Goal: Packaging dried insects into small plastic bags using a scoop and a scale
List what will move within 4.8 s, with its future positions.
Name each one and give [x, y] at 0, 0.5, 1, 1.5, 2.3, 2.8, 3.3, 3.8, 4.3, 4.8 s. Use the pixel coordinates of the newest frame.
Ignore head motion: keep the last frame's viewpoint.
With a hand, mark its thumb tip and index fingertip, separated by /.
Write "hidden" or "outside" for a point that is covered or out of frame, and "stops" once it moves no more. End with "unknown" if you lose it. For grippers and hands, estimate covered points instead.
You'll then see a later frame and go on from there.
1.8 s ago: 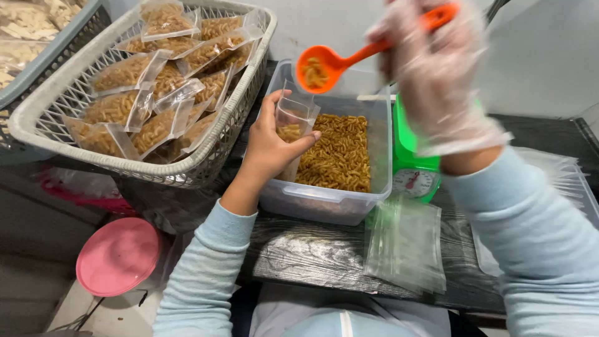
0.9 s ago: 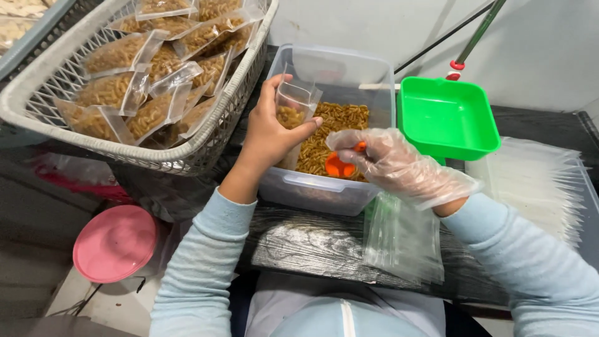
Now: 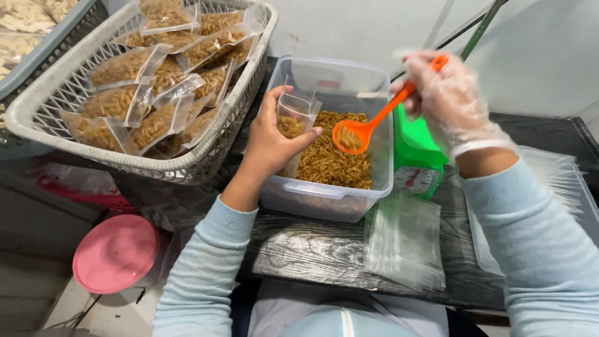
orange plastic scoop: [377, 119] [350, 60] [365, 56] [329, 163] [368, 124] [339, 68] [353, 77] [367, 108] [348, 148] [364, 183]
clear pouch filled with dried insects: [293, 127] [296, 129] [294, 128] [294, 128] [292, 127] [296, 128] [298, 128] [305, 135] [300, 137] [278, 123]
left hand: [318, 130]/[292, 92] [321, 136]/[296, 93] [320, 132]/[293, 94] [321, 133]/[291, 88] [319, 132]/[294, 92] [320, 135]/[291, 93] [322, 137]/[296, 95] [326, 155]/[312, 107] [329, 149]/[309, 105] [317, 124]/[266, 70]
right hand: [410, 59]/[406, 59] [388, 3]/[377, 17] [393, 101]/[378, 92] [328, 156]/[316, 151] [401, 74]/[395, 73] [359, 43]/[356, 30] [376, 115]/[368, 98] [385, 120]/[376, 114] [359, 138]/[353, 132] [346, 191]/[334, 183]

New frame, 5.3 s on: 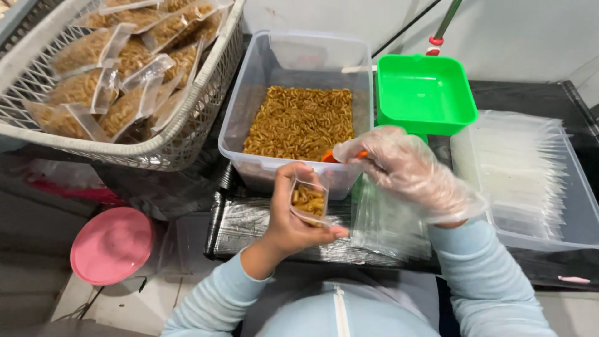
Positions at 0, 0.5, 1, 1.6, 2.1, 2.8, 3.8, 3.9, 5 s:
orange plastic scoop: [337, 156] [349, 160] stops
clear pouch filled with dried insects: [308, 200] [324, 212] [336, 217] [338, 225] [383, 168] [443, 93] [455, 60] [483, 43] [315, 228]
left hand: [342, 235]/[303, 171] [344, 241]/[311, 186] [343, 237]/[333, 203] [348, 250]/[330, 212] [339, 247]/[330, 218] [339, 245]/[332, 222] [339, 243]/[332, 222] [339, 243]/[332, 222] [326, 250]/[315, 207]
right hand: [346, 162]/[341, 158] [394, 193]/[389, 165] [336, 234]/[345, 192] [364, 233]/[361, 228] unknown

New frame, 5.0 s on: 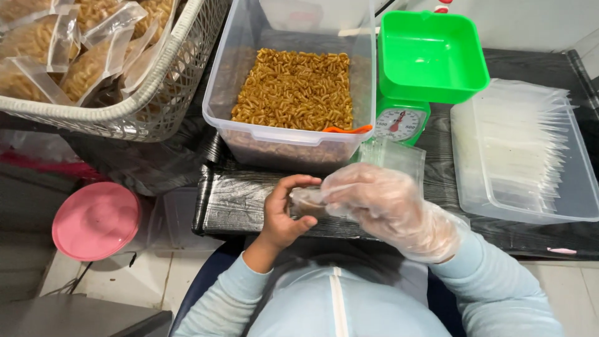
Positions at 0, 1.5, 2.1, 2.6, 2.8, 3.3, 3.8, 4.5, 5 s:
left hand: [320, 225]/[309, 181] [305, 183]/[310, 180] [306, 180]/[309, 180] [313, 182]/[312, 181] [312, 184]/[311, 183] [312, 183]/[311, 183] stops
right hand: [332, 199]/[327, 201] [324, 180]/[319, 178] [321, 180]/[318, 175] [318, 182]/[312, 178] [321, 183]/[317, 182] [322, 183]/[319, 185] [320, 179]/[316, 179] [321, 184]/[317, 181] [323, 179]/[323, 182]

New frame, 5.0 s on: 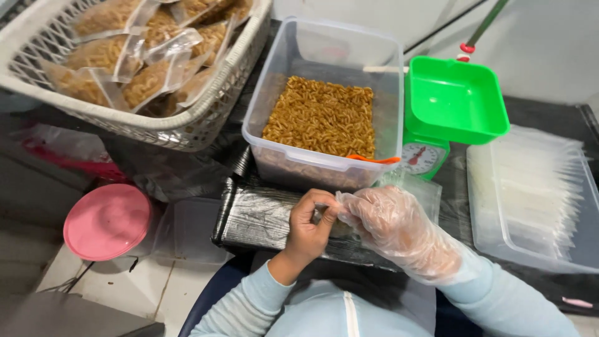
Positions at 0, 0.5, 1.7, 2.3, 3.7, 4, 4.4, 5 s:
clear pouch filled with dried insects: [339, 221] [350, 241] [110, 33] stops
clear plastic zip pouch: hidden hidden hidden [444, 212] [444, 212] [444, 212] [444, 212] [432, 217]
left hand: [337, 205]/[337, 206] [296, 211]/[307, 211] [290, 207]/[290, 205] [293, 204]/[293, 202] [301, 214]/[302, 212] [302, 214]/[303, 213] stops
right hand: [350, 206]/[349, 210] [347, 219]/[365, 223] [423, 182]/[410, 135] [439, 278]/[445, 225] [414, 258]/[416, 227] [414, 254]/[414, 227] [416, 248]/[412, 229] [415, 237]/[408, 229]

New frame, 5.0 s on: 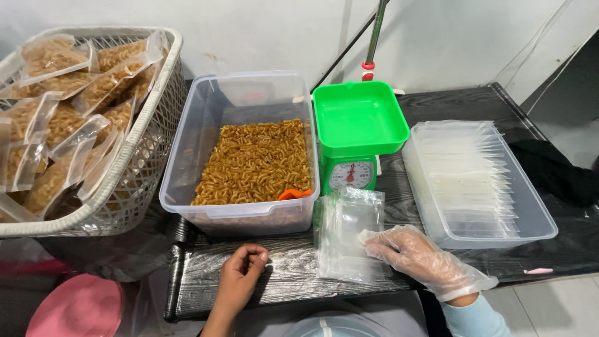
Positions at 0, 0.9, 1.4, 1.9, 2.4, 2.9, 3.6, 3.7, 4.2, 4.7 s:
clear plastic zip pouch: [353, 236] [362, 221] [317, 285] [330, 294] [328, 291] [329, 299] [322, 302] [322, 306] [306, 279] [302, 288]
left hand: [265, 256]/[266, 254] [280, 265]/[274, 255] [351, 306]/[314, 261] [329, 297]/[319, 262] [330, 300]/[331, 263] [347, 303]/[343, 273] [337, 296]/[347, 272] [327, 287]/[344, 270] [325, 280]/[318, 238] [329, 297]/[329, 243]
right hand: [369, 251]/[364, 243] [393, 237]/[385, 221] [357, 300]/[343, 283] [349, 291]/[337, 303] [349, 288]/[342, 299] [352, 288]/[350, 296] [339, 310]/[334, 294] [338, 299]/[334, 289] [343, 270]/[358, 266] [347, 291]/[324, 278]

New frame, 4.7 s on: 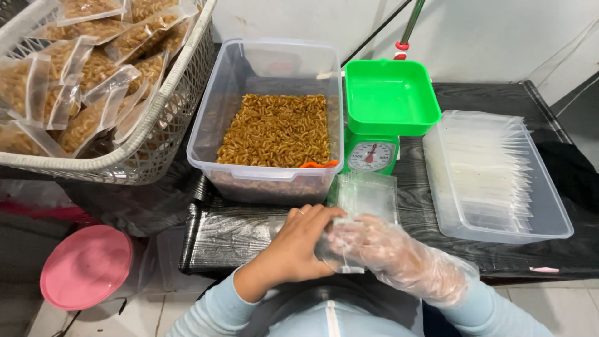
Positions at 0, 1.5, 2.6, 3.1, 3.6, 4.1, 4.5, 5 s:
orange plastic scoop: [320, 165] [320, 165] [278, 107] [268, 115] [311, 96] outside [287, 44] [292, 114]
clear plastic zip pouch: [332, 243] [285, 230] [211, 210] [206, 209] [229, 183] [266, 80] [268, 81] [242, 80]
left hand: [339, 267]/[344, 217] [306, 247]/[294, 205] [238, 226]/[216, 188] [231, 223]/[211, 188] [254, 203]/[236, 155] [297, 77]/[267, 47] [294, 78]/[265, 50] [264, 55]/[239, 42]
right hand: [359, 263]/[337, 248] [351, 190]/[353, 138] [242, 100]/[261, 116] [233, 116]/[266, 132] [312, 20]/[319, 66] outside [287, 88]/[297, 78] [273, 96]/[290, 113]

